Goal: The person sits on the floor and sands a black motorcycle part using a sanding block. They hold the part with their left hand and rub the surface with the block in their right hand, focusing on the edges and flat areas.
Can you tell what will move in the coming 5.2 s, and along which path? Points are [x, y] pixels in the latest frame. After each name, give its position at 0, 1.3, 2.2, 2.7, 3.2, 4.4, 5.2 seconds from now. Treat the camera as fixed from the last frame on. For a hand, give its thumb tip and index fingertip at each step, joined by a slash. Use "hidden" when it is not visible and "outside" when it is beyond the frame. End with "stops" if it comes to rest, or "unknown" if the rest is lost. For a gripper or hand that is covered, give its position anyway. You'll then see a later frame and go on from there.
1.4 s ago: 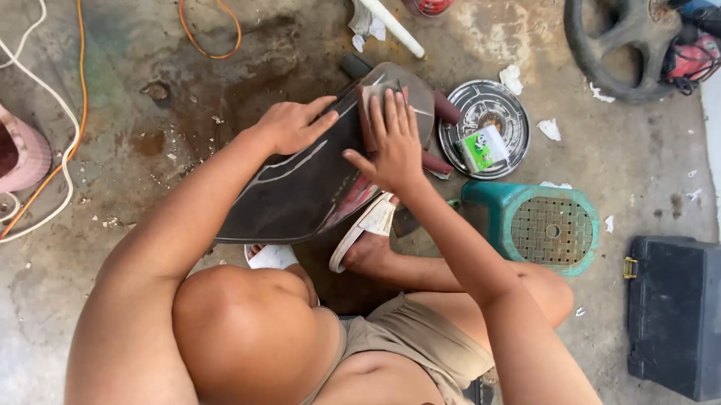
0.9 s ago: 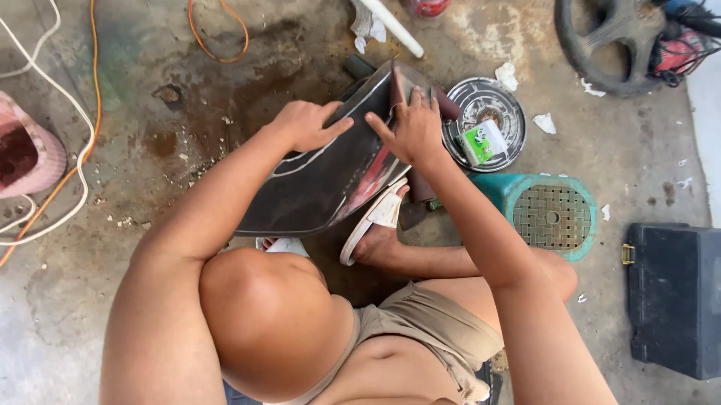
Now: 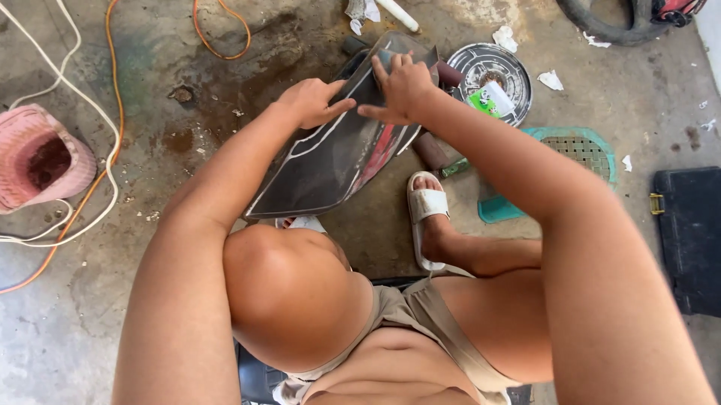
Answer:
black motorcycle panel with red stripe: [338, 149] [339, 168] [346, 162] [349, 158] [353, 157] [344, 165] [332, 167]
piece of sandpaper: [389, 61] [419, 99] [392, 90] [399, 89] [413, 85] [386, 96] [393, 90]
left hand: [350, 103]/[342, 85] [362, 128]/[355, 120] [356, 156]/[346, 116] [357, 155]/[346, 115] [360, 154]/[348, 116] [353, 154]/[340, 122] [345, 152]/[323, 127]
right hand: [361, 111]/[378, 55] [390, 151]/[397, 95] [384, 130]/[375, 93] [396, 120]/[385, 90] [399, 125]/[399, 83] [385, 142]/[376, 98] [374, 140]/[384, 85]

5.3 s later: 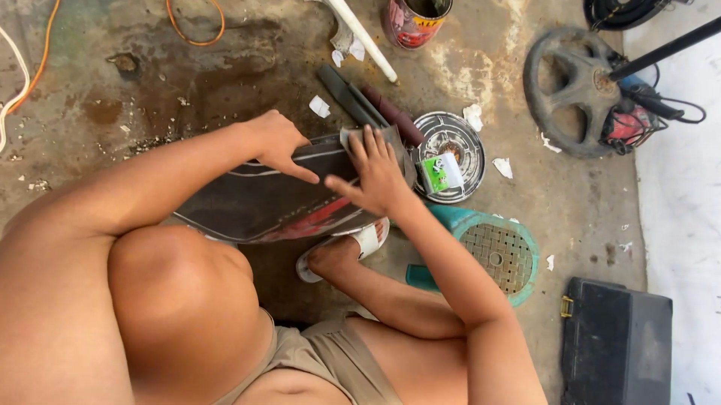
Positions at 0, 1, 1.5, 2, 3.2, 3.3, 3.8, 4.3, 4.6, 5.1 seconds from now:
black motorcycle panel with red stripe: [291, 198] [336, 211] [332, 210] [326, 208] [325, 208] [326, 207] [324, 206] [329, 203] stops
piece of sandpaper: [358, 142] [417, 152] [409, 155] [388, 163] [390, 166] [398, 154] [391, 166] [405, 149] [409, 148] [396, 153]
left hand: [314, 184]/[299, 153] [357, 197]/[341, 163] [354, 198]/[338, 165] [346, 196]/[332, 162] [344, 191]/[331, 158] [343, 190]/[330, 158] [344, 192]/[333, 158] stops
right hand: [328, 186]/[355, 134] [378, 169]/[410, 137] [374, 167]/[396, 137] [353, 183]/[372, 152] [352, 184]/[374, 151] [364, 167]/[384, 140] [350, 184]/[372, 150] [372, 162]/[393, 135] [378, 168]/[398, 138] [372, 184]/[382, 142]

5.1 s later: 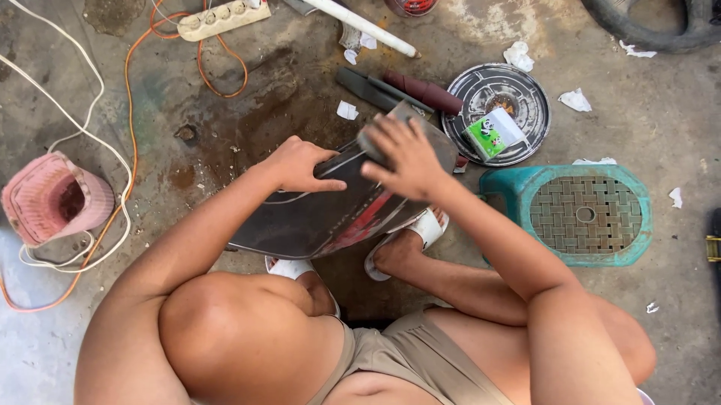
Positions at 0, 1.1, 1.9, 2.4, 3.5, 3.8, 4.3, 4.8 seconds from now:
piece of sandpaper: [381, 136] [404, 120] [410, 120] [450, 140] [439, 128] [443, 126] [428, 112] [402, 141]
right hand: [361, 174]/[366, 128] [395, 173]/[383, 125] [399, 152]/[393, 117] [374, 165]/[422, 121] [419, 124]/[438, 119] [420, 121]/[455, 118] [409, 132]/[429, 128] [408, 128]/[403, 132]

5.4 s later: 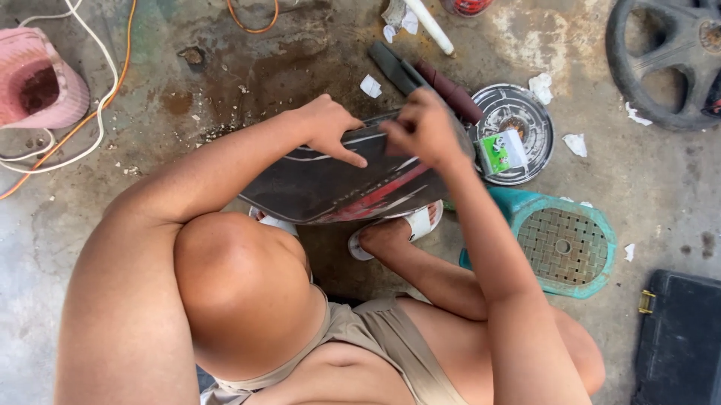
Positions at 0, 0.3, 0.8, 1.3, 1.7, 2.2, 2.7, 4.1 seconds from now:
piece of sandpaper: [399, 142] [397, 137] [413, 122] [411, 122] [411, 123] [426, 115] [404, 129] [410, 133]
right hand: [383, 126]/[407, 135] [385, 117]/[403, 123] [417, 91]/[432, 105] [419, 92]/[431, 110] [416, 95]/[427, 110] [430, 86]/[443, 97] [401, 104]/[416, 110] [413, 90]/[423, 114]

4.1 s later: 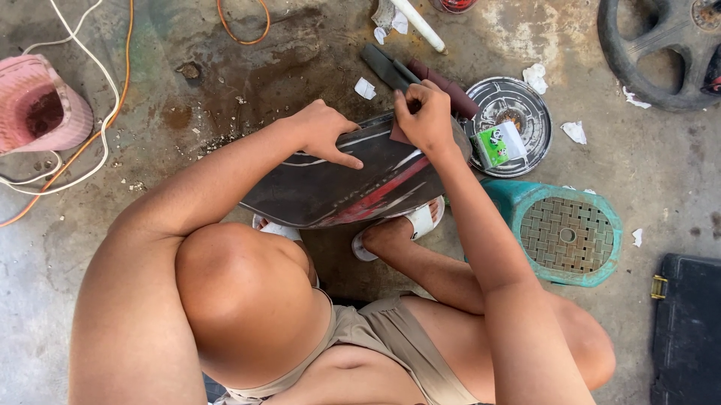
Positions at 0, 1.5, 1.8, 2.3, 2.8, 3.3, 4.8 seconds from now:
piece of sandpaper: [401, 132] [415, 122] [410, 124] [403, 125] [393, 143] [415, 122] [397, 145]
right hand: [400, 89]/[413, 112] [405, 89]/[421, 104] [400, 93]/[413, 108] [392, 86]/[406, 104] [374, 117]/[390, 126] [406, 93]/[418, 107] [383, 120]/[398, 129]

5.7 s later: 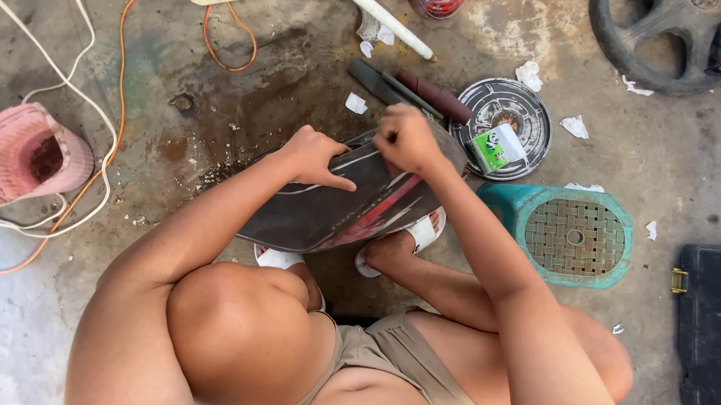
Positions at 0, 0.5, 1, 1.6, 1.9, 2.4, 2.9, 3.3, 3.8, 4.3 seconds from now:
piece of sandpaper: [394, 164] [408, 148] [392, 161] [405, 138] [399, 136] [387, 166] [409, 138] [410, 139] [392, 151] [395, 147]
right hand: [378, 135]/[394, 145] [395, 112]/[406, 127] [371, 128]/[386, 142] [393, 106]/[409, 122] [389, 104]/[403, 124] [363, 138]/[386, 145] [396, 108]/[405, 116] [396, 106]/[410, 118] [372, 123]/[385, 135] [378, 115]/[392, 127]

